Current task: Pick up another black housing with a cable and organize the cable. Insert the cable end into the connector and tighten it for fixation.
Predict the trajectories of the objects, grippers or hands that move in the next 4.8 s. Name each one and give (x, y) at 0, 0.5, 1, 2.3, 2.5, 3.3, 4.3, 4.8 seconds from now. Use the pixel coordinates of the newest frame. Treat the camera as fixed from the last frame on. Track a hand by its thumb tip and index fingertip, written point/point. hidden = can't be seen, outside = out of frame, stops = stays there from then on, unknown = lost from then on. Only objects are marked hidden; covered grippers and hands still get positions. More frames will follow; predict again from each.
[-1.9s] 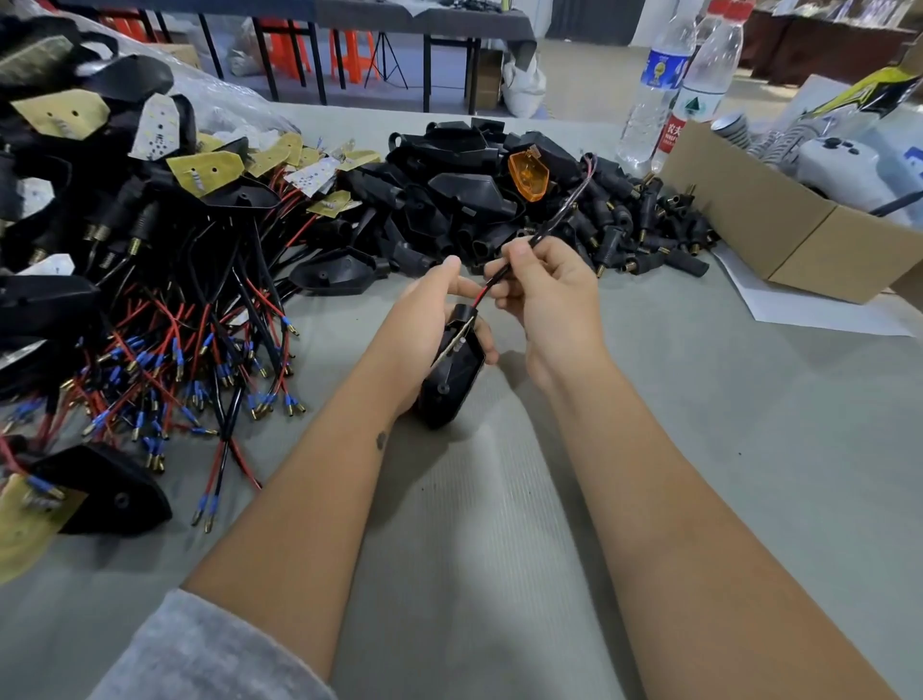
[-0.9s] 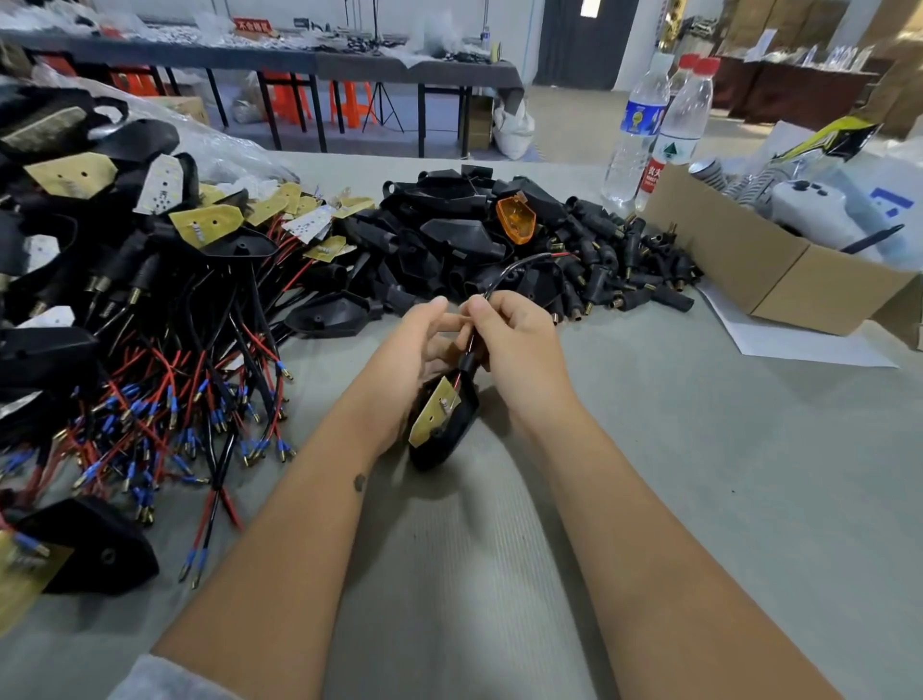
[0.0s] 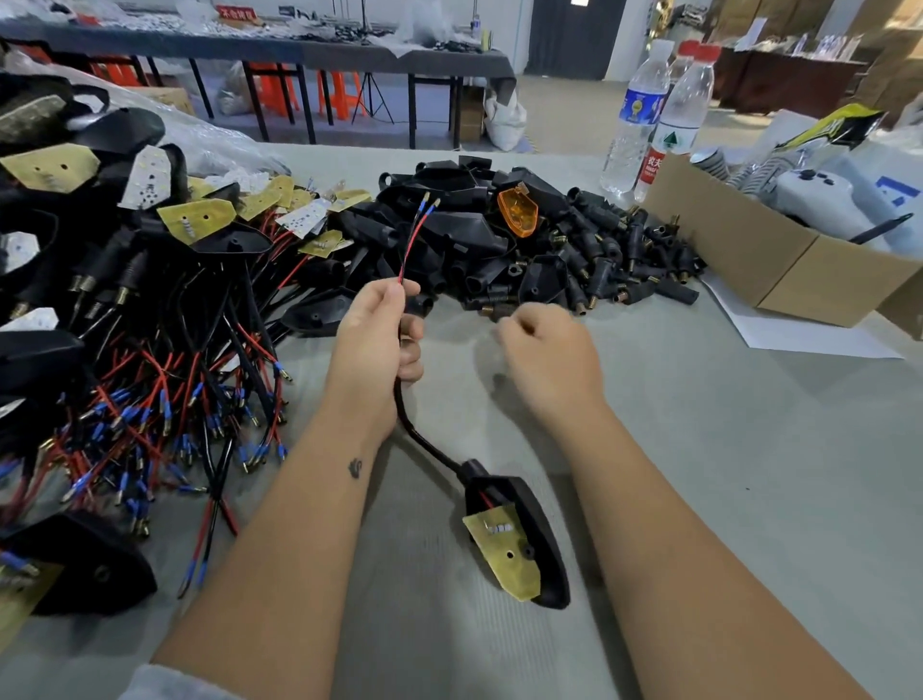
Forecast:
black housing with cable and circuit board: (516, 537) (516, 496) (513, 494) (519, 503) (518, 504) (517, 505) (522, 509) (553, 569)
black cylindrical connector: (505, 310) (505, 310) (525, 309) (466, 315) (470, 311) (448, 308) (476, 325) (501, 314)
left hand: (395, 291)/(420, 295) (387, 291)/(410, 295) (395, 299)/(419, 302) (403, 301)/(416, 302) (432, 308)/(434, 310) (451, 308)/(437, 308) (418, 278)/(435, 274) (406, 270)/(420, 259)
right hand: (510, 321)/(512, 351) (549, 317)/(545, 306) (513, 317)/(544, 313) (474, 308)/(462, 306) (482, 299)/(468, 304) (542, 276)/(497, 293) (512, 288)/(470, 308) (538, 288)/(496, 299)

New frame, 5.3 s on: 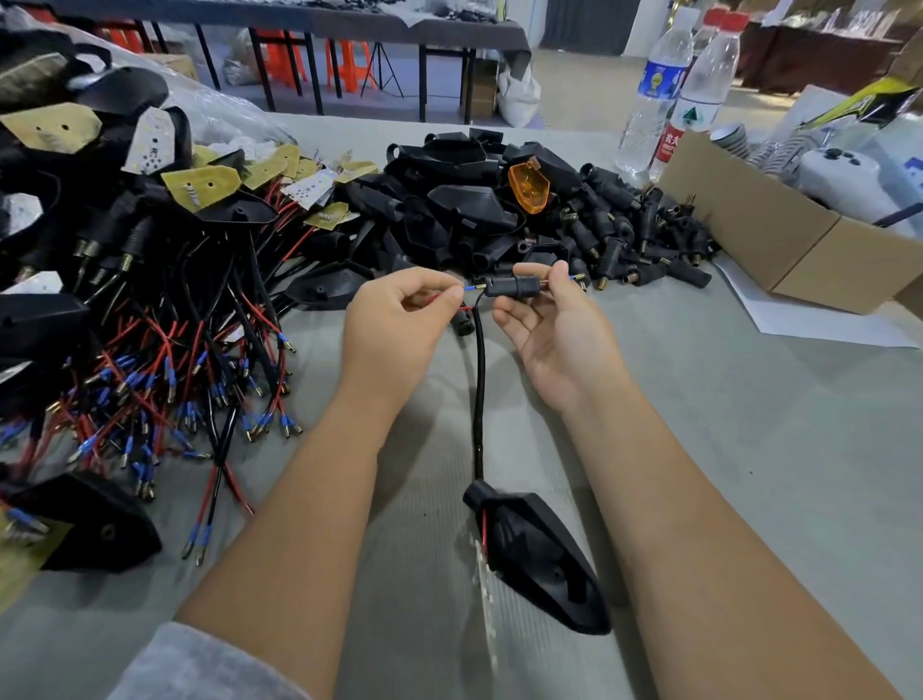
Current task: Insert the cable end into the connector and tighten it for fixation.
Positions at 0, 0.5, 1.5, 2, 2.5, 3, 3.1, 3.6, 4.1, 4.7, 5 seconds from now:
black housing with cable and circuit board: (541, 559) (546, 570) (557, 583) (573, 615) (573, 584) (570, 583) (568, 577) (564, 584) (563, 578) (561, 564) (539, 535)
black cylindrical connector: (513, 287) (506, 287) (514, 291) (511, 299) (499, 289) (498, 291) (498, 290) (486, 292) (490, 287) (502, 279) (498, 287)
left hand: (458, 286)/(469, 283) (457, 293)/(466, 295) (475, 304)/(480, 299) (476, 325)/(478, 317) (466, 298)/(470, 292) (464, 290)/(470, 288) (455, 283)/(464, 284) (454, 284)/(462, 295) (459, 286)/(462, 286) (474, 316)/(471, 286) (464, 310)/(481, 292)
right hand: (554, 265)/(512, 272) (546, 257)/(504, 269) (550, 255)/(506, 275) (542, 255)/(503, 283) (540, 254)/(493, 271) (533, 257)/(488, 274) (535, 259)/(490, 274) (485, 290)/(482, 274) (488, 280)/(485, 270) (503, 273)/(503, 261) (501, 268)/(493, 276)

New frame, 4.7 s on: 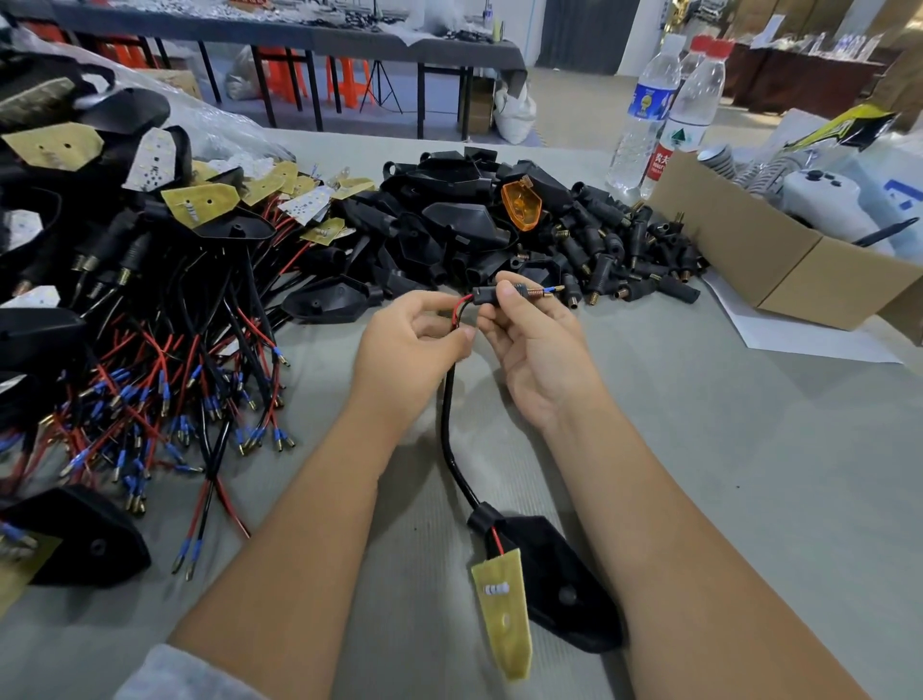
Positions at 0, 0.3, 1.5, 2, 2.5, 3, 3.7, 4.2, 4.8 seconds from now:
black housing with cable and circuit board: (552, 579) (530, 549) (477, 513) (478, 507) (476, 516) (472, 521) (473, 522) (474, 508) (468, 450)
black cylindrical connector: (495, 294) (490, 302) (505, 305) (497, 300) (504, 304) (502, 294) (496, 312) (540, 299) (548, 295)
left hand: (467, 330)/(464, 302) (457, 324)/(473, 308) (467, 329)/(484, 319) (455, 315)/(461, 311) (451, 315)/(459, 316) (457, 301)/(456, 341) (463, 311)/(466, 351) (482, 337)/(490, 357) (490, 338)/(504, 373)
right hand: (496, 289)/(495, 277) (493, 284)/(485, 292) (507, 274)/(503, 293) (489, 297)/(491, 286) (497, 277)/(495, 301) (501, 274)/(494, 301) (491, 314)/(482, 306) (532, 272)/(524, 291) (541, 267)/(536, 297)

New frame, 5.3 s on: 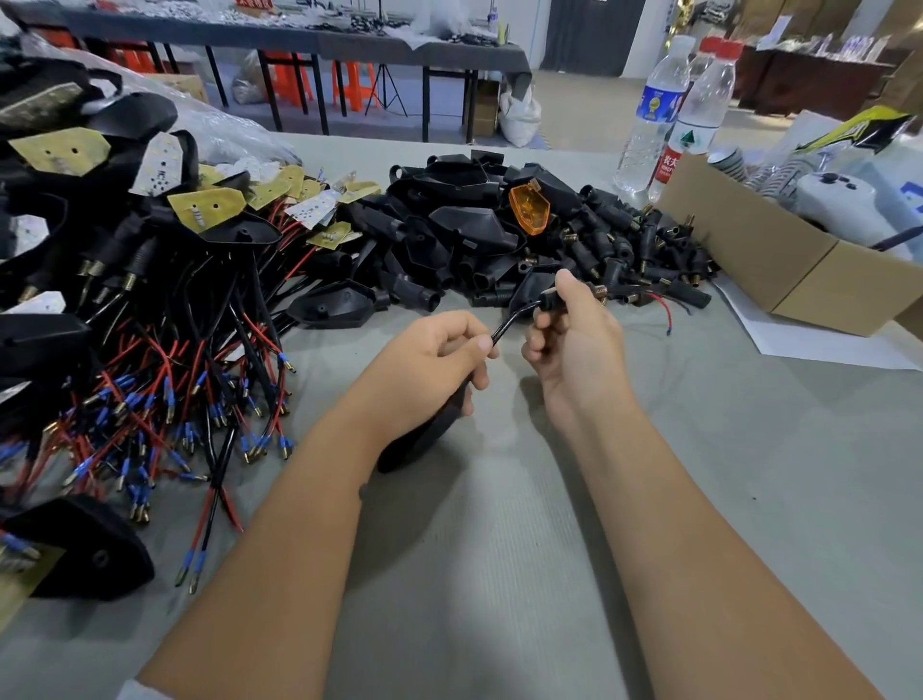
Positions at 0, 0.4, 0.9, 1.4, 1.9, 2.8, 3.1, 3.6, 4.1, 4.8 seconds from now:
black housing with cable and circuit board: (425, 430) (423, 427) (422, 411) (422, 396) (422, 380) (409, 341) (416, 323) (457, 334) stops
black cylindrical connector: (560, 297) (551, 294) (545, 297) (515, 299) (521, 296) (534, 296) (523, 297) (556, 295) (551, 282) (548, 287)
left hand: (482, 342)/(490, 364) (472, 337)/(477, 356) (479, 332)/(481, 348) (478, 324)/(488, 344) (450, 307)/(474, 309) (429, 298)/(447, 281) (428, 305)/(432, 266) (467, 350)/(479, 289) (433, 320)/(459, 280) (452, 335)/(469, 296)
right hand: (552, 273)/(549, 297) (531, 280)/(538, 304) (520, 286)/(525, 304) (484, 290)/(493, 311) (513, 271)/(496, 291) (526, 279)/(514, 287) (501, 284)/(484, 302) (476, 326)/(524, 287) (478, 333)/(520, 286) (467, 334)/(482, 307)

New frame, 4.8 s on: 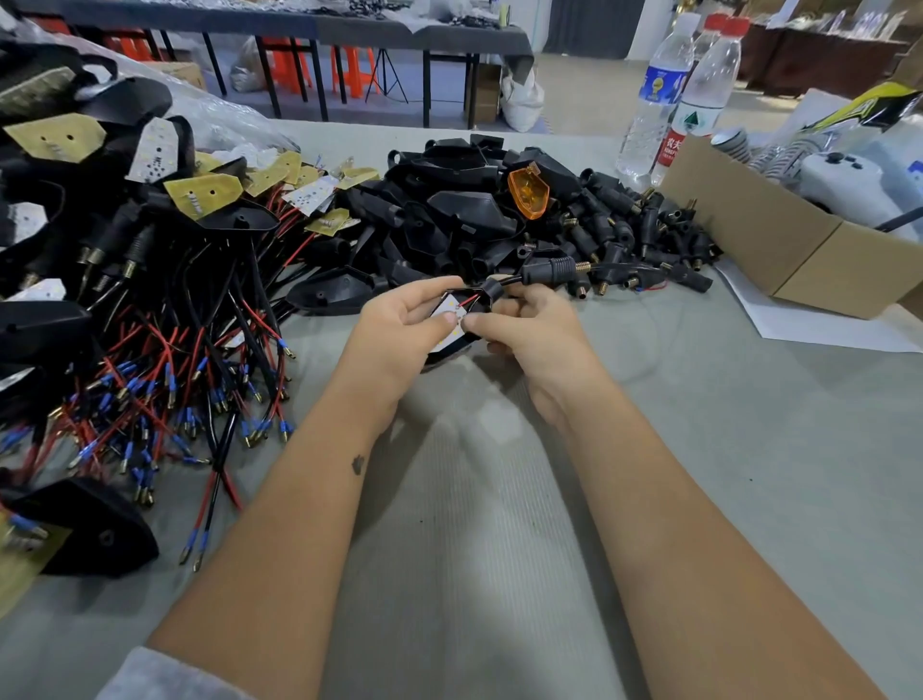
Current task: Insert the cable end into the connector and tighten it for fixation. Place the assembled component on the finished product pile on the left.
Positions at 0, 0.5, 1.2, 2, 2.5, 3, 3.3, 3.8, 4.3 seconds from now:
black housing with cable and circuit board: (450, 322) (403, 314) (374, 318) (380, 317) (336, 268) (136, 134) outside outside hidden
black cylindrical connector: (547, 271) (521, 292) (491, 289) (471, 299) (430, 283) (255, 245) (6, 190) hidden hidden
left hand: (450, 321)/(466, 281) (405, 308)/(419, 271) (378, 309)/(399, 282) (391, 311)/(405, 281) (331, 246)/(342, 241) (134, 148)/(251, 153) outside outside (34, 74)/(25, 31)
right hand: (465, 320)/(480, 292) (590, 280)/(546, 282) (549, 276)/(540, 282) (539, 281)/(537, 282) (502, 274)/(508, 272) (308, 307)/(302, 307) (128, 288)/(6, 346) (107, 252)/(21, 270) (286, 276)/(244, 286)

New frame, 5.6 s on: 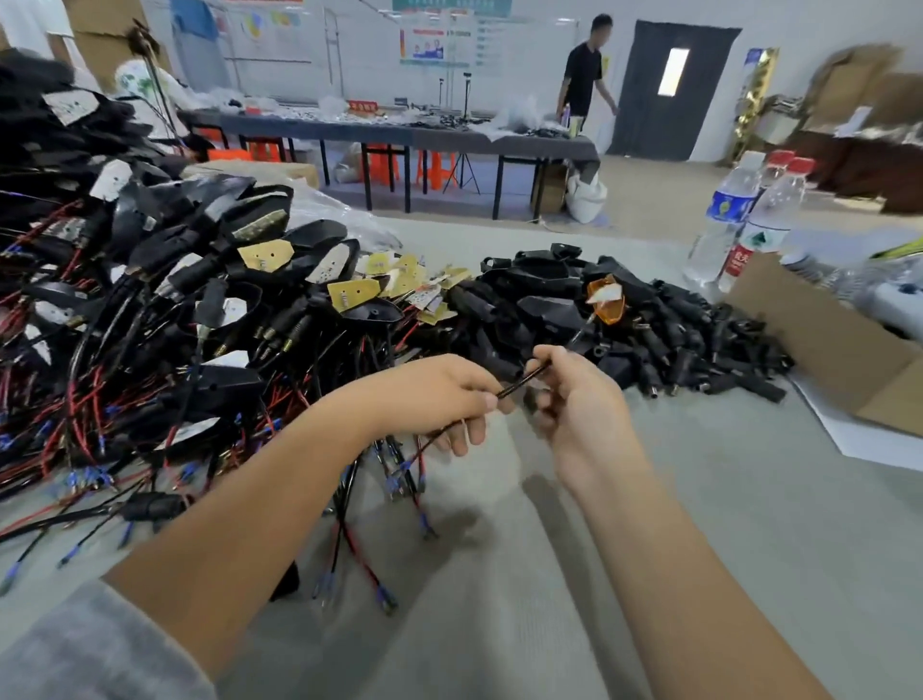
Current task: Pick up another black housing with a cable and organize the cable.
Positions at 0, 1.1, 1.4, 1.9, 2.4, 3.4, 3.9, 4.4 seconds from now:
black cable with yellow circuit board: (526, 378) (706, 399) (688, 388) (704, 394) (725, 383) (697, 399) (699, 402) (711, 387)
empty black housing shell: hidden hidden hidden (567, 410) (555, 408) (538, 375) (553, 367) (558, 365)
left hand: (493, 394)/(511, 411) (549, 411)/(556, 389) (544, 408)/(560, 398) (543, 402)/(562, 396) (541, 385)/(538, 381) (521, 389)/(511, 363) (535, 373)/(530, 353) (542, 371)/(529, 354)
right hand: (547, 354)/(532, 350) (595, 384)/(582, 394) (588, 389)/(585, 406) (611, 374)/(598, 389) (645, 369)/(628, 375) (592, 375)/(587, 377) (589, 381)/(579, 378) (594, 377)/(594, 376)

